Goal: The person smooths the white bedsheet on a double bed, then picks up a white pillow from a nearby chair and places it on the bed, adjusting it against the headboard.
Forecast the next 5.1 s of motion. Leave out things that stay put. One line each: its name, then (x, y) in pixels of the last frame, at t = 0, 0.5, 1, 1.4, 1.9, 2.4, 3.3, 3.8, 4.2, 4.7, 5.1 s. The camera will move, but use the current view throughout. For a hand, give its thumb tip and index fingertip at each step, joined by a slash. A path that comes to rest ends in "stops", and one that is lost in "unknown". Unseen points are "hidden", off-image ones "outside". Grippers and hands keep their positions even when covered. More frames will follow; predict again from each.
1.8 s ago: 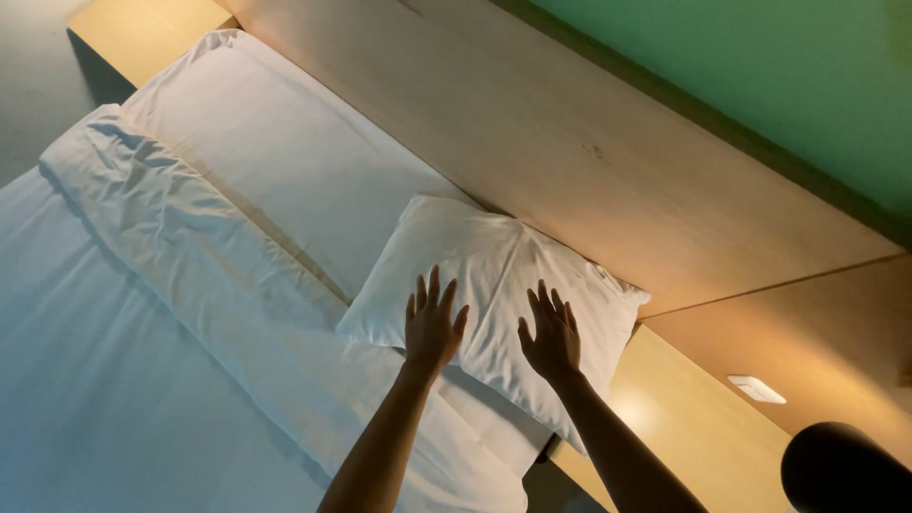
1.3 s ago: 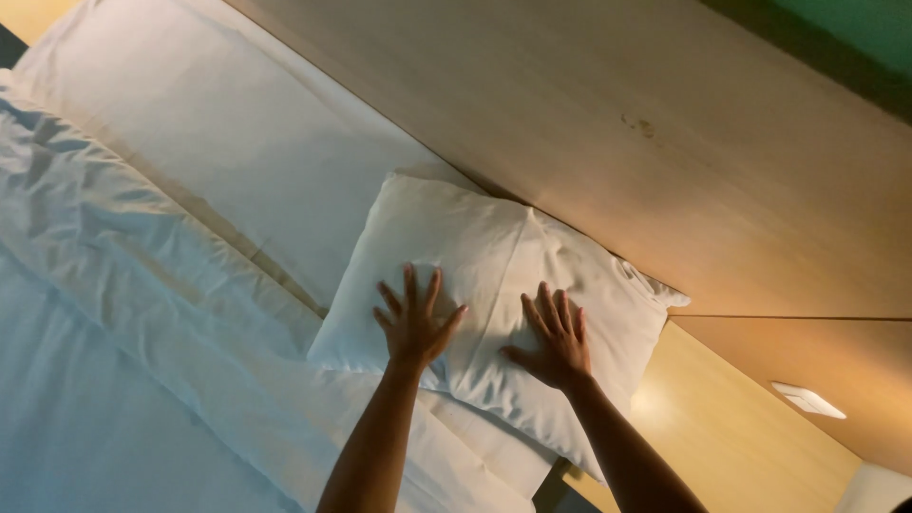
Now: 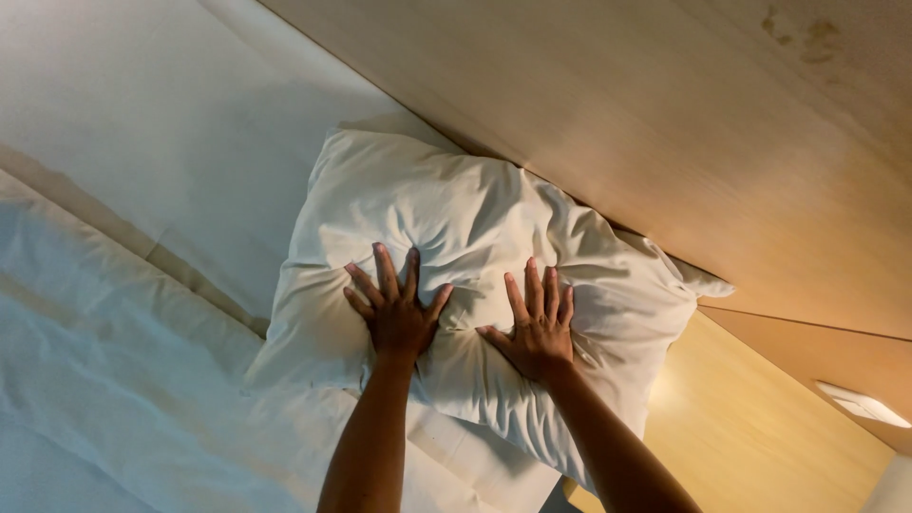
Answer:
white pillow: (477, 285) (484, 276) (498, 264) (504, 261) (507, 276) (499, 268) (490, 280) (449, 263) (430, 240) (424, 239) (419, 241)
left hand: (448, 290)/(411, 252) (454, 276)/(423, 236) (445, 314)/(409, 268) (455, 281)/(387, 245) (448, 280)/(409, 251) (424, 275)/(414, 252) (442, 277)/(413, 239) (451, 288)/(420, 243) (437, 261)/(405, 225) stops
right hand: (480, 332)/(511, 272) (496, 311)/(506, 264) (514, 332)/(514, 287) (510, 330)/(520, 284) (503, 323)/(523, 278) (503, 317)/(515, 271) (515, 316)/(529, 280) (487, 296)/(514, 252) (470, 268)/(494, 225) (470, 266)/(491, 217) (468, 264)/(488, 214)

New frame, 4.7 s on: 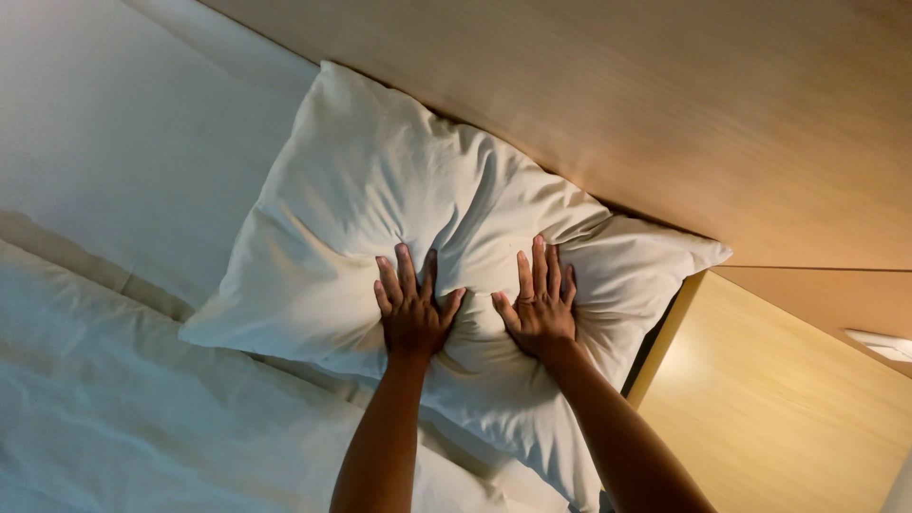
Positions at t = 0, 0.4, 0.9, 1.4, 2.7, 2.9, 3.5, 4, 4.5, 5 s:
white pillow: (449, 268) (443, 269) (438, 270) (448, 277) (420, 247) (420, 261) (458, 322) (465, 340) (475, 350) (486, 362)
left hand: (461, 287)/(428, 250) (458, 286)/(425, 253) (458, 290)/(426, 254) (464, 287)/(429, 248) (513, 375)/(493, 341) (471, 351)/(440, 319) (391, 297)/(355, 268) (391, 303)/(355, 271) (407, 315)/(369, 286) (412, 324)/(373, 299)
right hand: (496, 299)/(522, 250) (494, 295)/(518, 246) (489, 299)/(513, 251) (493, 292)/(523, 249) (527, 342)/(531, 300) (509, 330)/(511, 286) (431, 313)/(435, 251) (425, 324)/(438, 267) (435, 330)/(453, 271) (447, 342)/(466, 284)

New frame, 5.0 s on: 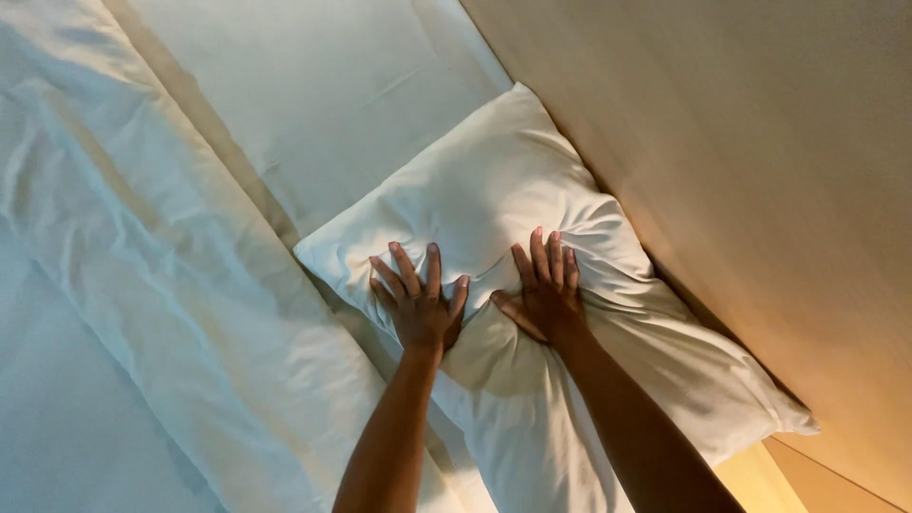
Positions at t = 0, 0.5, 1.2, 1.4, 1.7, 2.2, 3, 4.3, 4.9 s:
white pillow: (539, 321) (538, 326) (524, 325) (525, 327) (533, 331) (526, 312) (465, 239) (424, 200) (403, 190)
left hand: (463, 277)/(431, 244) (469, 288)/(437, 250) (484, 281)/(486, 236) (476, 277)/(486, 243) (474, 274)/(485, 248) (481, 267)/(467, 223) (506, 339)/(498, 303) (518, 325)/(503, 284) (524, 337)/(497, 277)
right hand: (492, 300)/(518, 242) (503, 309)/(528, 251) (509, 329)/(538, 277) (524, 322)/(533, 285) (536, 327)/(529, 289) (505, 315)/(524, 274) (517, 326)/(528, 282) (522, 295)/(536, 259) (508, 297)/(516, 256)

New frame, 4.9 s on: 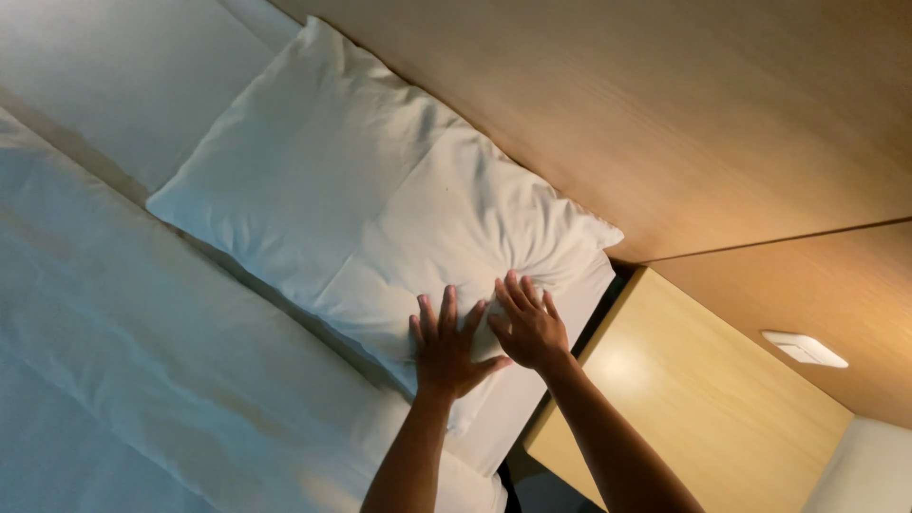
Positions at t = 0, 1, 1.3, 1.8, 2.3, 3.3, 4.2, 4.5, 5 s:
white pillow: (385, 217) (392, 205) (386, 224) (363, 224) (364, 216) (378, 232) (384, 244) (388, 245) (377, 250)
left hand: (509, 364)/(479, 301) (478, 333)/(473, 304) (452, 302)/(437, 261) (428, 294)/(404, 257) (430, 289)/(407, 253) (403, 227)/(383, 188) (363, 277)/(349, 242) (373, 278)/(360, 244) (361, 288)/(352, 252)
right hand: (493, 323)/(500, 281) (540, 320)/(515, 280) (522, 308)/(527, 276) (468, 279)/(478, 235) (499, 254)/(539, 216) (442, 286)/(461, 246) (438, 295)/(459, 257) (405, 302)/(430, 253) (379, 273)/(385, 230)

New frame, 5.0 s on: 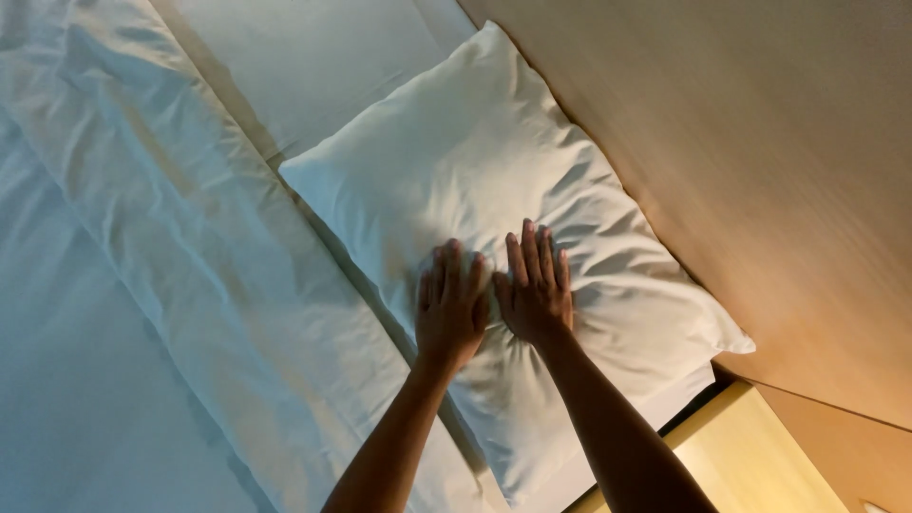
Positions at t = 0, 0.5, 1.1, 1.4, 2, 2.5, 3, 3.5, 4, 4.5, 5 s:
white pillow: (502, 254) (502, 267) (505, 287) (516, 297) (534, 329) (535, 318) (535, 297) (528, 291) (518, 301) stops
left hand: (483, 294)/(475, 253) (446, 242)/(434, 207) (452, 266)/(442, 234) (457, 275)/(447, 244) (488, 301)/(478, 262) (462, 227)/(444, 192) (455, 225)/(446, 189) (453, 233)/(446, 196) (450, 230)/(443, 195) (447, 227)/(440, 192) (445, 212)/(437, 176)
right hand: (500, 277)/(514, 233) (494, 289)/(512, 247) (499, 308)/(517, 267) (502, 319)/(527, 269) (508, 255)/(530, 215) (508, 256)/(529, 215) (502, 207)/(518, 162) (480, 214)/(489, 169) (545, 214)/(558, 177) (496, 265)/(505, 218) (492, 231)/(502, 194)

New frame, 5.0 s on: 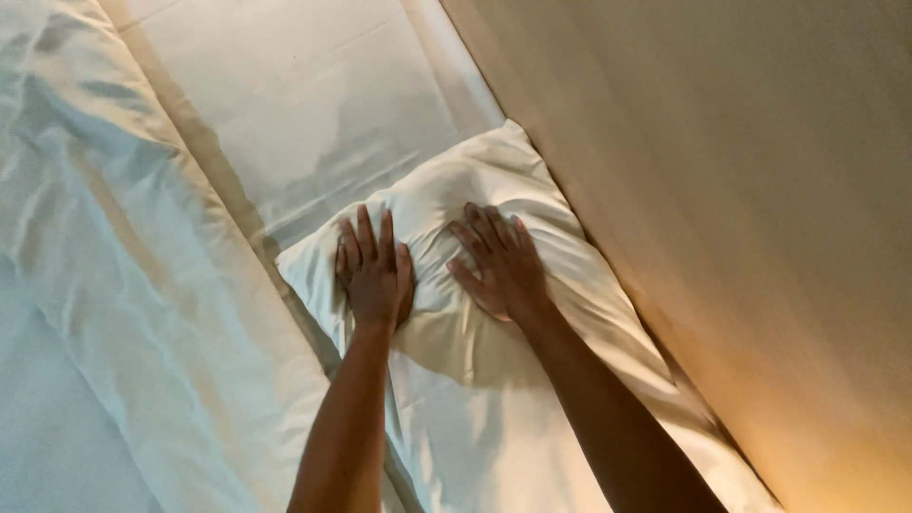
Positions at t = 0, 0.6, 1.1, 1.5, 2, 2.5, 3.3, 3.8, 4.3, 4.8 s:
white pillow: (499, 335) (500, 367) (528, 389) (521, 375) (549, 374) (582, 335) (532, 250) (562, 263) (734, 434) (734, 434)
left hand: (400, 249)/(383, 214) (515, 324)/(505, 282) (559, 414)/(550, 373) (588, 430)/(569, 388) (587, 447)/(573, 409) (608, 450)/(575, 402) (568, 404)/(543, 326) (564, 417)/(563, 356) outside/(644, 507) outside
right hand: (452, 266)/(456, 221) (525, 321)/(520, 279) (565, 391)/(569, 341) (639, 375)/(649, 336) (586, 432)/(584, 390) (587, 419)/(607, 365) (568, 392)/(583, 323) (586, 412)/(600, 359) outside outside

